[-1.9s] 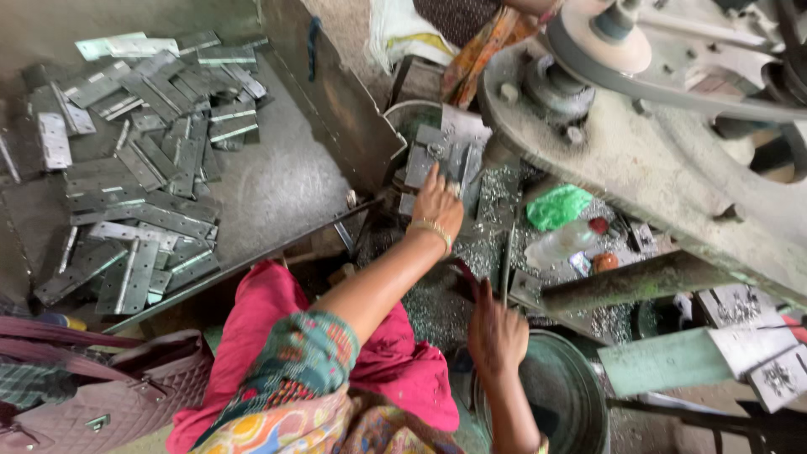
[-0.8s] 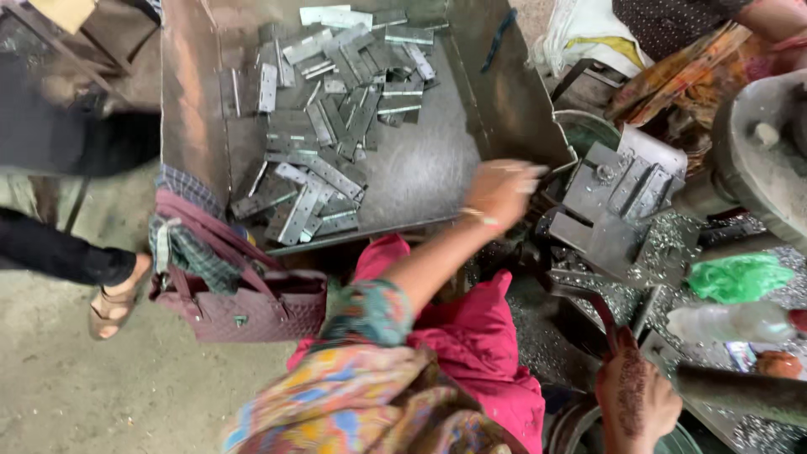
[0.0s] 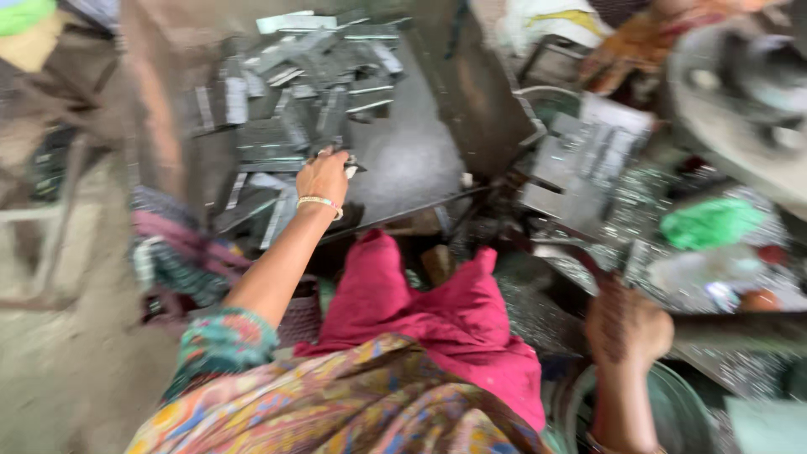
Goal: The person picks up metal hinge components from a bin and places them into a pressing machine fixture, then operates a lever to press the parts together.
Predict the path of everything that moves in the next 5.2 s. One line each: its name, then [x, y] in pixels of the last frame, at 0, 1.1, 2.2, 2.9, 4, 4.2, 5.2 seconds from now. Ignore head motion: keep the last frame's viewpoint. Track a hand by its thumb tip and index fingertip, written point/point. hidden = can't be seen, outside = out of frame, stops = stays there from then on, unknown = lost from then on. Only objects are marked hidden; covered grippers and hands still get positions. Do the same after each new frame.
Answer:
dark red curved lever handle: [583, 259] [586, 287] [583, 299] [593, 275] [598, 273] [605, 274] [586, 275]
steel hinge: [340, 164] [584, 178] [595, 168] [608, 141] hidden hidden hidden
steel hinge: hidden [602, 208] [602, 208] hidden [636, 183] [604, 187] [583, 186]
left hand: [341, 162]/[344, 155] [581, 224]/[581, 206] [586, 220]/[580, 208] [598, 172]/[592, 160] [619, 215]/[641, 198] [606, 231]/[601, 209] [580, 216]/[572, 210]
right hand: [608, 290]/[613, 310] [592, 333]/[615, 297] [589, 341]/[601, 304] [598, 314]/[614, 295] [609, 305]/[609, 308] [609, 306]/[610, 309] [595, 304]/[606, 302]

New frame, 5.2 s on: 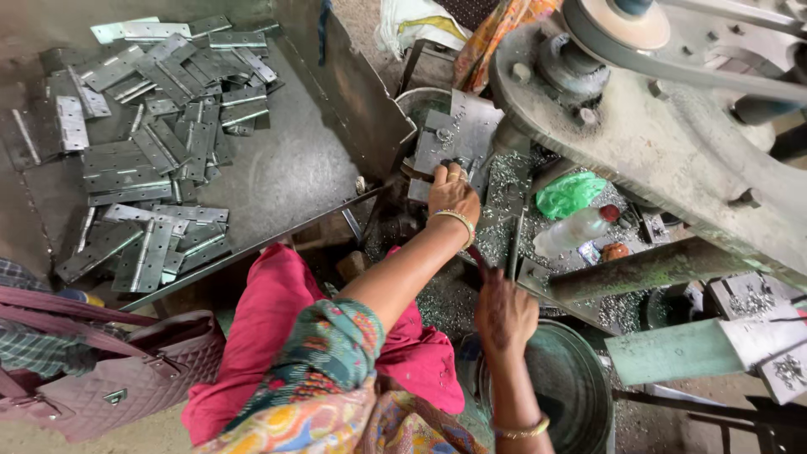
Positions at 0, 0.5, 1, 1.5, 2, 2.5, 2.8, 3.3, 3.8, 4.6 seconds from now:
dark red curved lever handle: [477, 256] [478, 238] [478, 249] [479, 252] [458, 268] [456, 256] [467, 265] [476, 265] [474, 279] [482, 238]
steel hinge: [463, 174] [469, 164] [473, 153] [478, 145] [467, 149] [467, 149] [467, 149] [467, 149] [467, 149] hidden
steel hinge: [144, 256] [144, 256] [144, 256] [144, 256] [144, 256] [131, 244] [189, 234] [458, 192] [464, 184] [472, 167]
steel hinge: hidden hidden hidden hidden hidden hidden hidden [478, 208] [486, 189] [486, 189]
left hand: [463, 202]/[457, 198] [466, 195]/[459, 191] [470, 190]/[461, 193] [465, 207]/[460, 190] [400, 188]/[400, 169] [165, 268]/[104, 262] [204, 228]/[188, 241] [468, 215]/[456, 208] [458, 207]/[456, 203] [466, 213]/[455, 205]
right hand: [487, 281]/[496, 277] [496, 261]/[503, 276] [492, 274]/[498, 283] [496, 273]/[501, 284] [474, 312]/[475, 291] [483, 295]/[497, 288] [485, 290]/[497, 312] [493, 276]/[497, 301] [488, 312]/[500, 283] [500, 264]/[503, 266]

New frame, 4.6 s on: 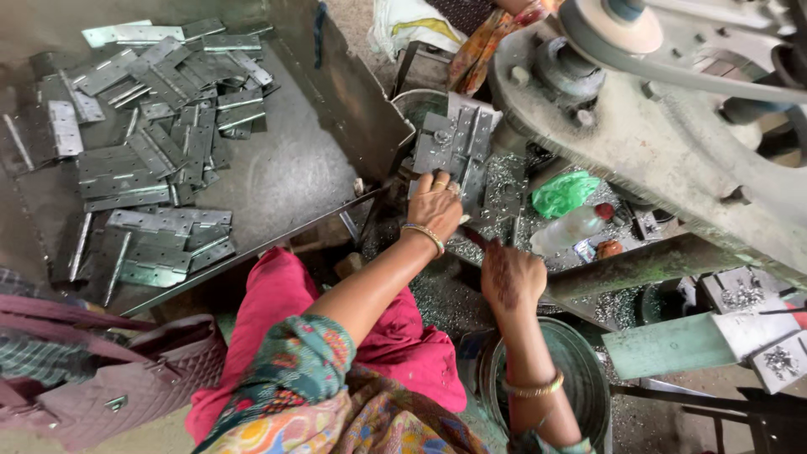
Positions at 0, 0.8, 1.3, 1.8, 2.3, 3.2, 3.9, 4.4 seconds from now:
dark red curved lever handle: [474, 236] [472, 260] [468, 269] [465, 273] [464, 252] [469, 265] [464, 279] [464, 264]
steel hinge: [462, 168] [463, 160] [462, 144] [465, 139] hidden hidden hidden hidden
steel hinge: [474, 187] [474, 187] [474, 187] [474, 187] [460, 212] [456, 177] [454, 165] [455, 153]
left hand: [458, 212]/[447, 204] [459, 190]/[453, 188] [453, 185]/[451, 178] [449, 173]/[446, 167] [442, 220]/[449, 214] [456, 208]/[450, 196] [455, 208]/[447, 206] [454, 198]/[453, 179]
right hand: [492, 260]/[496, 262] [489, 281]/[490, 269] [469, 306]/[477, 277] [468, 314]/[479, 281] [481, 275]/[483, 287] [476, 286]/[486, 277] [475, 312]/[484, 292] [476, 300]/[481, 285]

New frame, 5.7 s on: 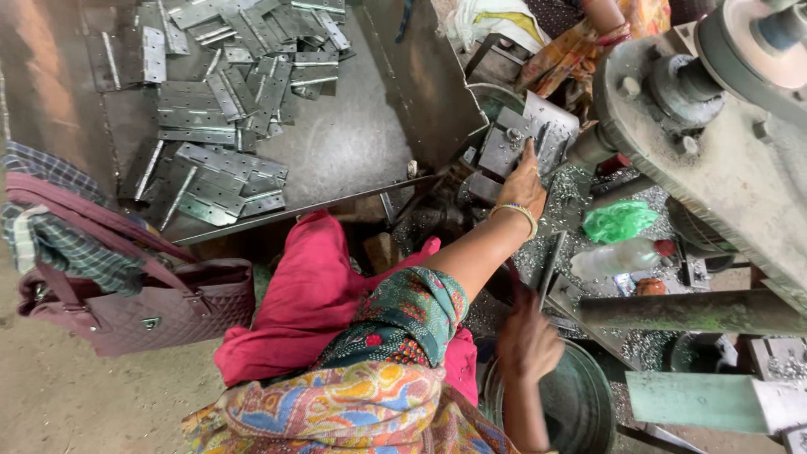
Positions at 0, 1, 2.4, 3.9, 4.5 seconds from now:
dark red curved lever handle: [513, 275] [503, 263] [522, 277] [545, 258] [564, 270]
steel hinge: hidden [168, 192] [518, 195] [529, 181] [512, 173]
left hand: [533, 199]/[524, 184] [196, 191]/[146, 178] [511, 235]/[505, 224] [514, 203]/[513, 196] [500, 211]/[500, 185]
right hand: [521, 304]/[528, 296] [518, 304]/[523, 288] [520, 299]/[532, 285] [536, 277]/[555, 254] [669, 383]/[667, 371]

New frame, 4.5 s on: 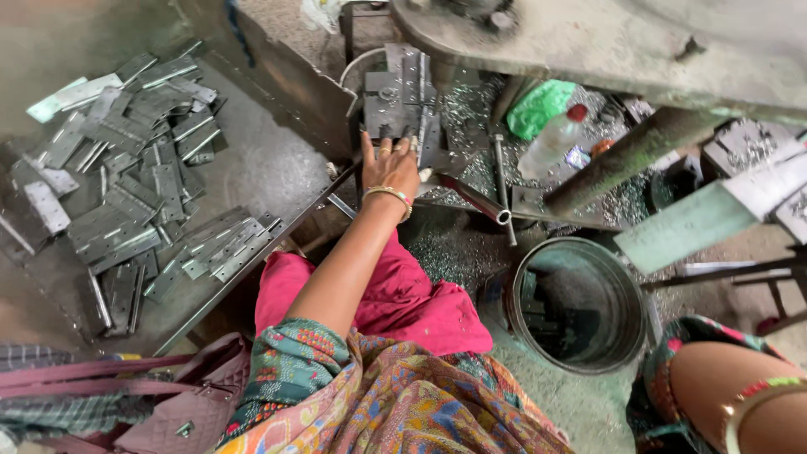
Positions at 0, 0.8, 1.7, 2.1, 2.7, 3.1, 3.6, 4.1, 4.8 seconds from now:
dark red curved lever handle: [464, 192] [464, 192] [463, 226] [460, 215] [462, 221] [465, 211] [450, 206] [460, 199] [455, 194]
steel hinge: [414, 129] [402, 148] [408, 121] [411, 105] [422, 91] [425, 79] hidden hidden hidden
steel hinge: hidden hidden [434, 121] [434, 121] [434, 121] [434, 121] [425, 142] [450, 100] [418, 129]
left hand: [422, 168]/[412, 145] [396, 218]/[397, 169] [410, 151]/[406, 136] [412, 143]/[408, 126] [430, 132]/[427, 125] [429, 115]/[421, 111] [421, 182]/[416, 151] [465, 114]/[467, 98] [421, 158]/[416, 143]
right hand: [621, 244]/[622, 233] [595, 188]/[590, 191] [470, 245]/[484, 255] [469, 246]/[480, 242] [483, 261]/[495, 241] [485, 242]/[492, 233] [473, 221]/[483, 235] [478, 223]/[482, 226] [484, 226]/[488, 229]

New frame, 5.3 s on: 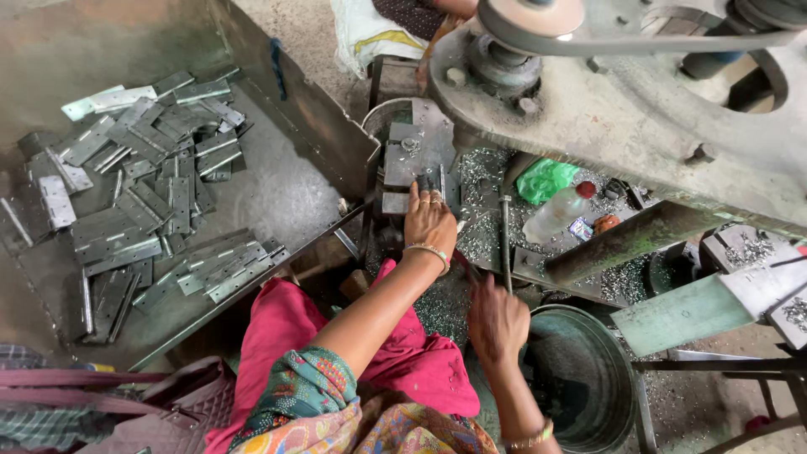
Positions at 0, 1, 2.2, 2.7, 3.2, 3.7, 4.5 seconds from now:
dark red curved lever handle: [467, 266] [472, 265] [472, 290] [445, 247] [444, 244] [447, 245] [467, 248]
steel hinge: [439, 185] [443, 171] [441, 147] [427, 154] stops
steel hinge: hidden hidden hidden [210, 269] [219, 262] [299, 223] [441, 186]
left hand: [444, 215]/[436, 201] [451, 206]/[442, 205] [455, 199]/[449, 185] [213, 279]/[201, 266] [222, 289]/[201, 270] [287, 219]/[266, 221] [445, 225]/[441, 210]
right hand: [481, 297]/[487, 293] [491, 293]/[498, 286] [483, 326]/[490, 309] [472, 262]/[501, 282] [477, 257]/[503, 267] [476, 254]/[490, 273] [480, 273]/[491, 266]

